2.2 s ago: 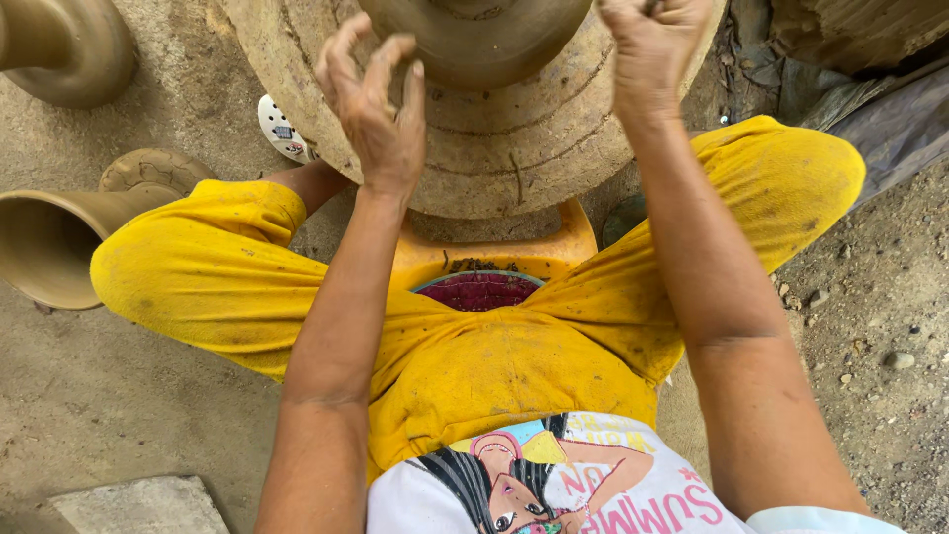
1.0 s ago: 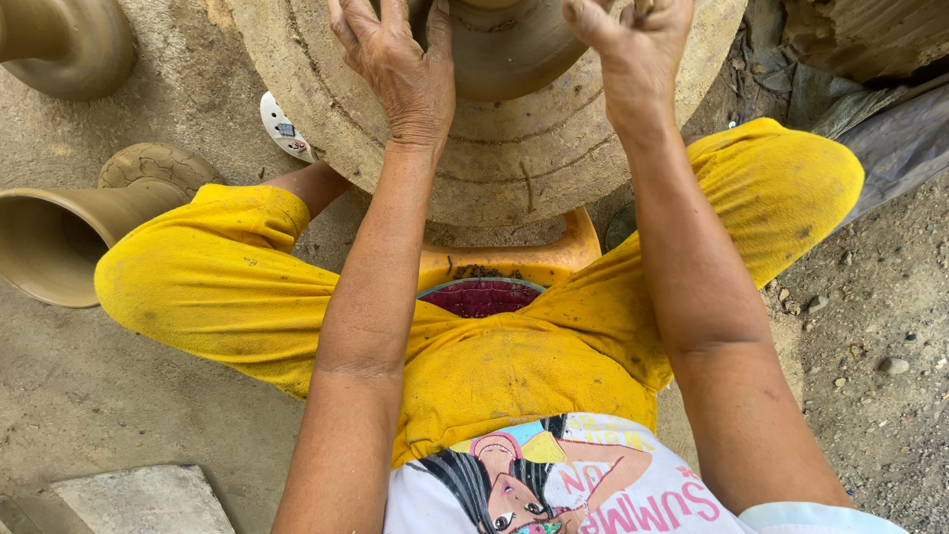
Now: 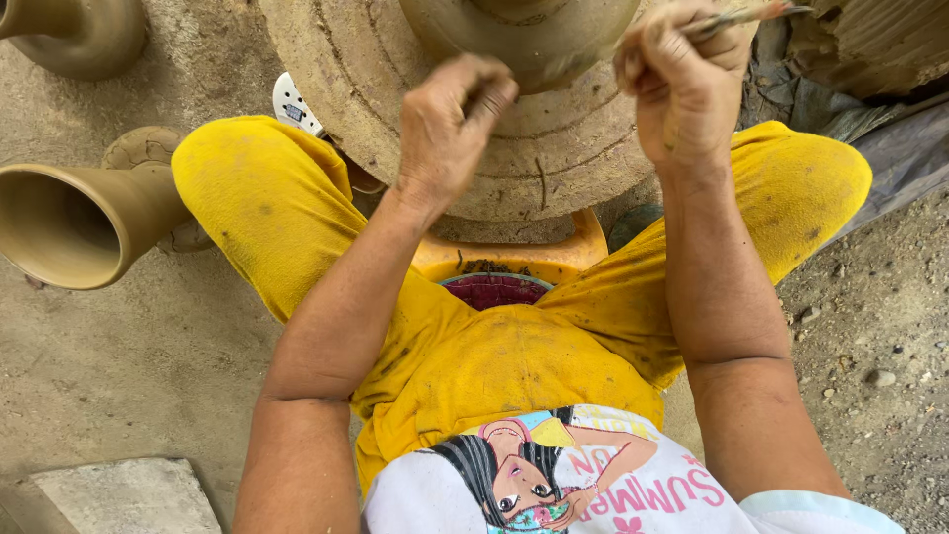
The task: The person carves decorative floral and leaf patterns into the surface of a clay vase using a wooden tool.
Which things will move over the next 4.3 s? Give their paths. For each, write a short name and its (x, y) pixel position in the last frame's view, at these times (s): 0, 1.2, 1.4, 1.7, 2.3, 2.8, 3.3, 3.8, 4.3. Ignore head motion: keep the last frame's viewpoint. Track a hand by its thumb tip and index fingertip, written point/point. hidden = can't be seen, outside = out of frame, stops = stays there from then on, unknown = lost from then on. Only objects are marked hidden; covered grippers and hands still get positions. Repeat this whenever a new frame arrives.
wooden carving tool: (704, 25) (621, 33) (625, 47) (662, 41) (622, 25) (604, 33) (605, 29) (611, 48) (604, 64)
left hand: (511, 89)/(512, 87) (485, 70)/(482, 52) (486, 69)/(482, 47) (489, 78)/(492, 44) (520, 26)/(509, 18) (516, 21)/(506, 11) (519, 26)/(504, 12) (497, 33)/(487, 33) (475, 208)/(496, 165)
right hand: (643, 35)/(638, 51) (604, 17)/(598, 21) (593, 30)/(587, 34) (615, 22)/(607, 36) (617, 15)/(607, 21) (597, 23)/(591, 29) (604, 19)/(596, 24) (585, 34)/(583, 46) (581, 53)/(580, 57)

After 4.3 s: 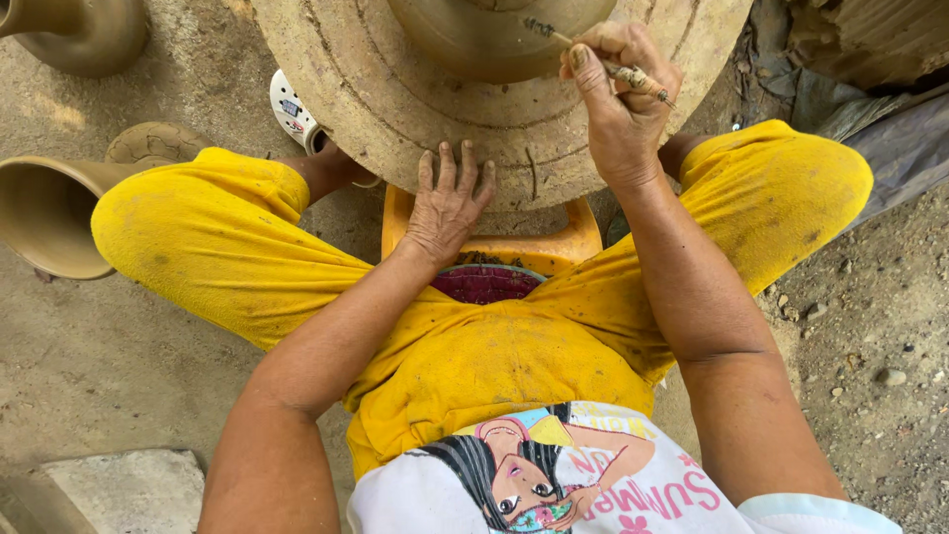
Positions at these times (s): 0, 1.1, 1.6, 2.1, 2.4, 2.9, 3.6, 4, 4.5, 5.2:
wooden carving tool: (601, 62) (581, 53) (580, 62) (602, 77) (559, 78) (544, 80) (682, 58) (586, 141) (631, 81) (602, 74)
clay vase with carved patterns: (501, 30) (504, 36) (504, 36) (501, 33) (503, 35) (503, 35) (503, 35) (503, 35) outside outside
round pottery wheel: (501, 116) (499, 123) (499, 123) (498, 123) (494, 123) (494, 123) (494, 123) (494, 123) (499, 103) (501, 97)
left hand: (469, 206)/(491, 163) (468, 31)/(458, 15) (490, 42)/(482, 23) (484, 131)/(463, 128) (458, 70)/(446, 65) (480, 34)/(468, 12) (423, 88)/(403, 97) (490, 133)/(491, 123) (474, 186)/(411, 107) (482, 183)/(421, 106)
right hand: (577, 51)/(576, 54) (569, 49)/(569, 43) (558, 60)/(559, 53) (566, 71)/(571, 85) (540, 67)/(543, 66) (525, 76)/(536, 62) (653, 35)/(653, 52) (553, 134)/(554, 145) (593, 60)/(605, 58) (576, 53)/(584, 39)

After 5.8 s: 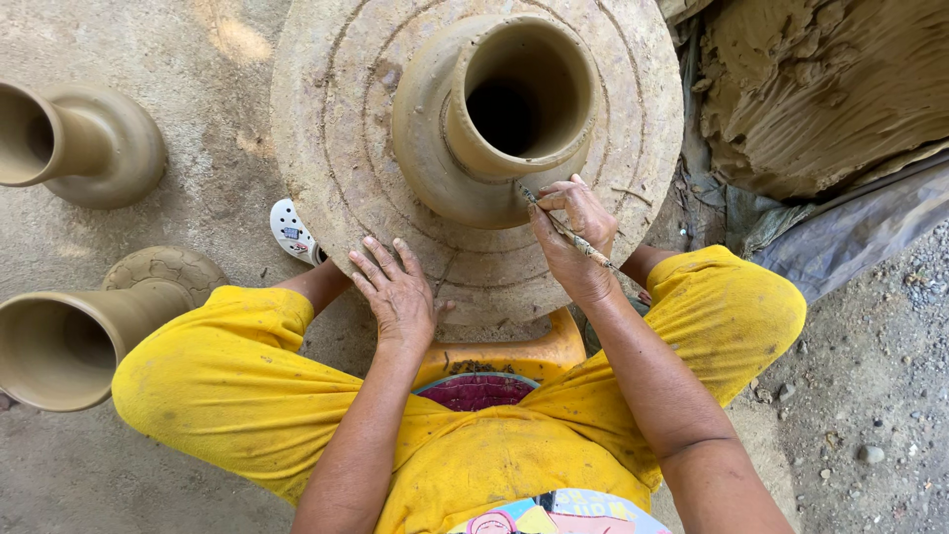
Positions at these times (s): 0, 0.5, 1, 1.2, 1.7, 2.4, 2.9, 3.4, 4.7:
wooden carving tool: (566, 230) (567, 237) (570, 240) (578, 244) (588, 259) (607, 245) (584, 226) (581, 238) (567, 271)
right hand: (535, 206)/(542, 203) (537, 213)/(545, 213) (543, 218)/(550, 221) (547, 218)/(554, 221) (553, 230)/(557, 232) (571, 216)/(575, 220) (552, 201)/(560, 203) (555, 211)/(560, 217) (543, 244)/(547, 247)

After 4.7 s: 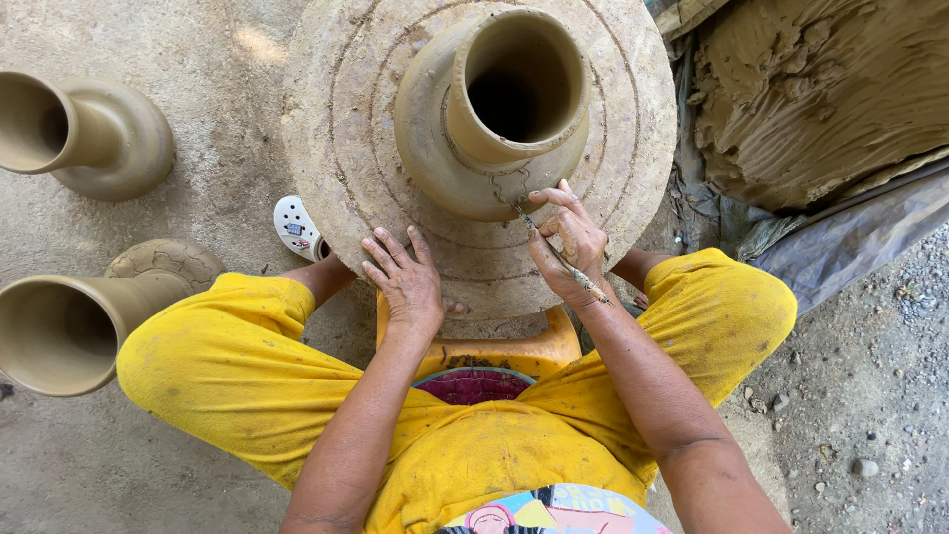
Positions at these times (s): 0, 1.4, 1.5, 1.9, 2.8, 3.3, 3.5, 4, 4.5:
wooden carving tool: (564, 260) (563, 230) (568, 233) (580, 236) (593, 203) (594, 215) (593, 220) (589, 240) (589, 245)
left hand: (462, 308)/(407, 228) (438, 301)/(386, 214) (435, 301)/(386, 213) (428, 299)/(380, 207) (460, 323)/(414, 236) (459, 319)/(413, 234) (462, 319)/(414, 233) (458, 316)/(413, 231) (455, 315)/(408, 226)
right hand: (541, 234)/(545, 236) (536, 214)/(542, 212) (539, 216)/(544, 215) (552, 215)/(554, 219) (560, 181)/(566, 188) (564, 188)/(569, 195) (562, 194)/(568, 201) (561, 213)/(567, 221) (561, 216)/(563, 225)

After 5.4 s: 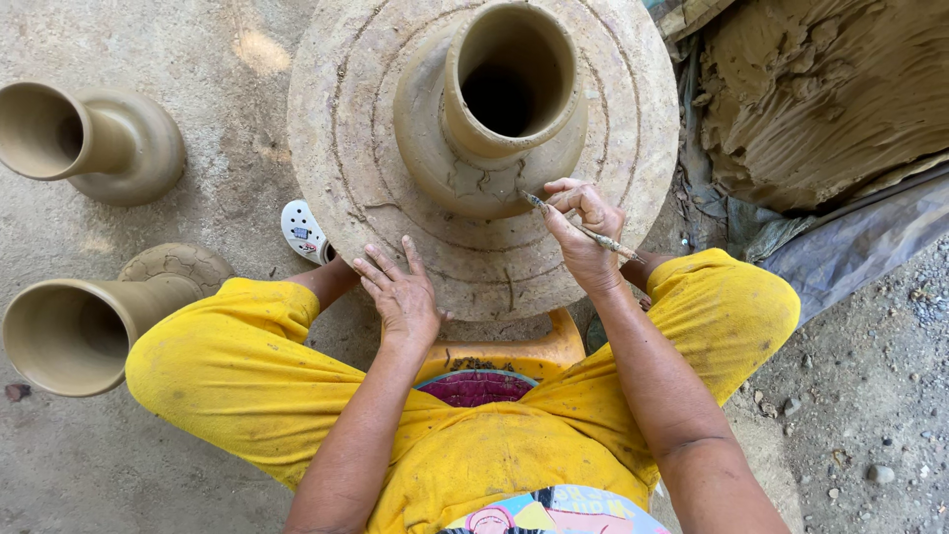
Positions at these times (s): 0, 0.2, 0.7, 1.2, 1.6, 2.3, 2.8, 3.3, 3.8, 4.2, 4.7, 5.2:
wooden carving tool: (581, 227) (585, 229) (593, 235) (595, 213) (579, 200) (577, 202) (584, 207) (582, 232) (578, 249) (587, 222) stops
left hand: (451, 315)/(401, 236) (446, 313)/(397, 232) (429, 307)/(387, 221) (438, 309)/(382, 223) (437, 311)/(381, 223) (439, 310)/(382, 219) (438, 310)/(382, 220) (437, 306)/(381, 218) (436, 306)/(379, 216) (423, 302)/(377, 211) (397, 283)/(369, 209) (385, 279)/(362, 200)
right hand: (550, 207)/(558, 213) (555, 210)/(561, 218) (563, 214)/(569, 221) (560, 196)/(565, 197) (543, 186)/(550, 187) (552, 185)/(555, 190) (558, 189)/(566, 201) (560, 210)/(565, 216) (551, 218)/(554, 229) (559, 206)/(564, 210) (550, 211)/(558, 217) (558, 212)/(562, 215)

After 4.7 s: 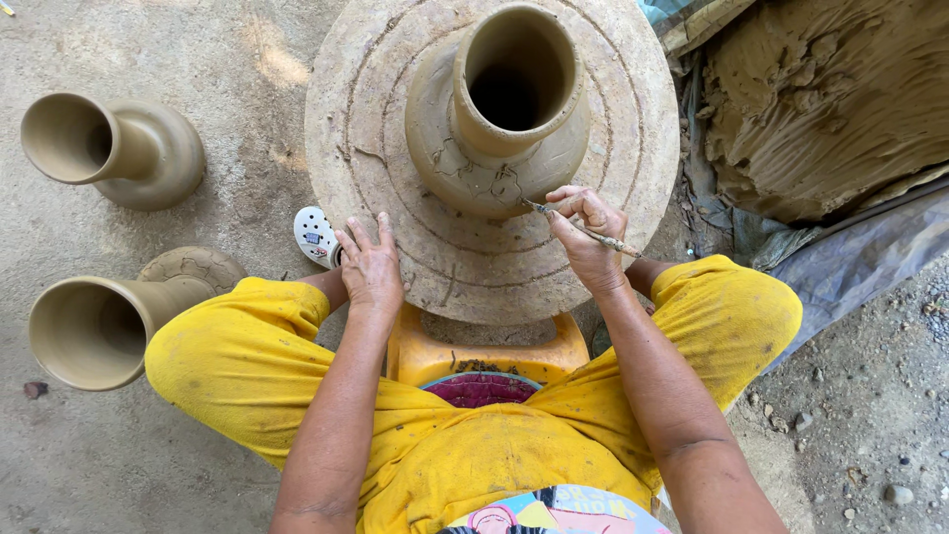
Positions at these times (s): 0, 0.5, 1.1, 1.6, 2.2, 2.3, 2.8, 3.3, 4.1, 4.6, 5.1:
wooden carving tool: (584, 230) (591, 229) (553, 272) (599, 213) (580, 209) (577, 211) (564, 211) (577, 206) (592, 199) (586, 209) (581, 216)
left hand: (403, 285)/(378, 212) (391, 280)/(371, 202) (488, 293)/(458, 252) (451, 310)/(417, 232) (438, 314)/(414, 230) stops
right hand: (553, 213)/(562, 219) (561, 214)/(565, 216) (524, 268)/(524, 269) (562, 197)/(568, 194) (545, 189)/(552, 191) (539, 195)/(548, 194) (530, 200)/(539, 200) (544, 198)/(548, 199) (560, 179)/(562, 182) (558, 183)/(563, 190) (552, 193)/(557, 199)

